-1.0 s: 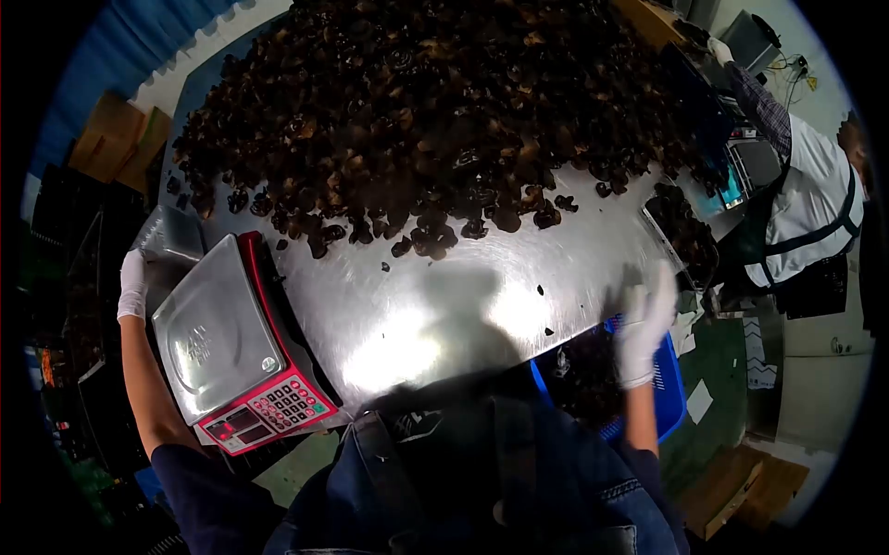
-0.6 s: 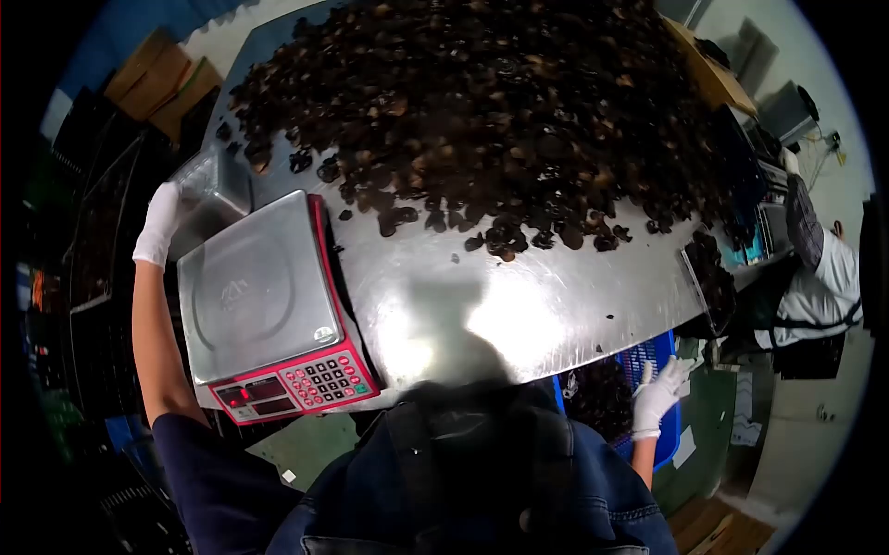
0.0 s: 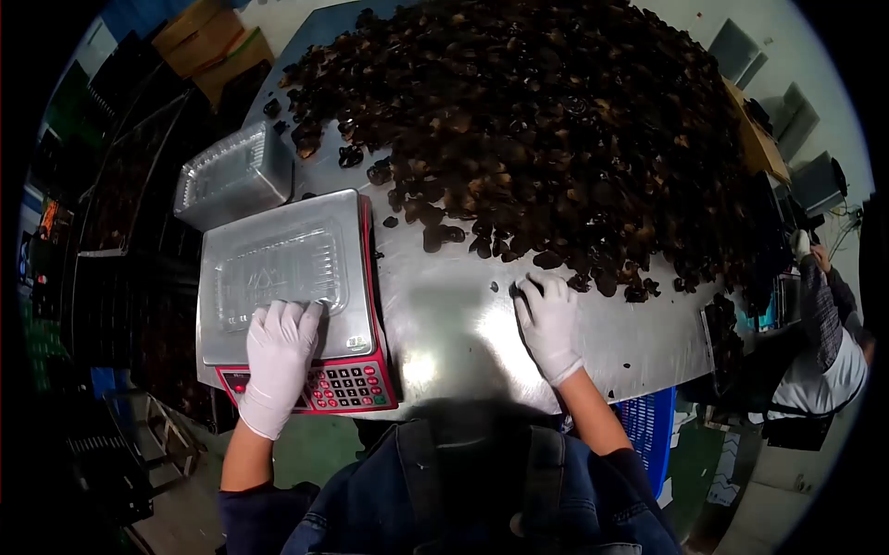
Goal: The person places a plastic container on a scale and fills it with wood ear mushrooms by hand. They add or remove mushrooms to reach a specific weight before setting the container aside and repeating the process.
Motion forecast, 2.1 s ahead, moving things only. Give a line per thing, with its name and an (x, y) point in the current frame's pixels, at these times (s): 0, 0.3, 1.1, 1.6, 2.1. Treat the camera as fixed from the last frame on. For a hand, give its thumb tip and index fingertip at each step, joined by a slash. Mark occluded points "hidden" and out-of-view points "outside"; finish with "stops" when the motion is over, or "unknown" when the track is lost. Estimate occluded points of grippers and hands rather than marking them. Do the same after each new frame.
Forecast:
left hand: (310, 326)/(315, 302) (470, 468)/(480, 458) outside/(488, 550) outside (530, 357)/(527, 326)
right hand: (517, 299)/(521, 283) (539, 254)/(550, 227) (421, 196)/(427, 191) (574, 338)/(579, 336) (574, 358)/(578, 335)

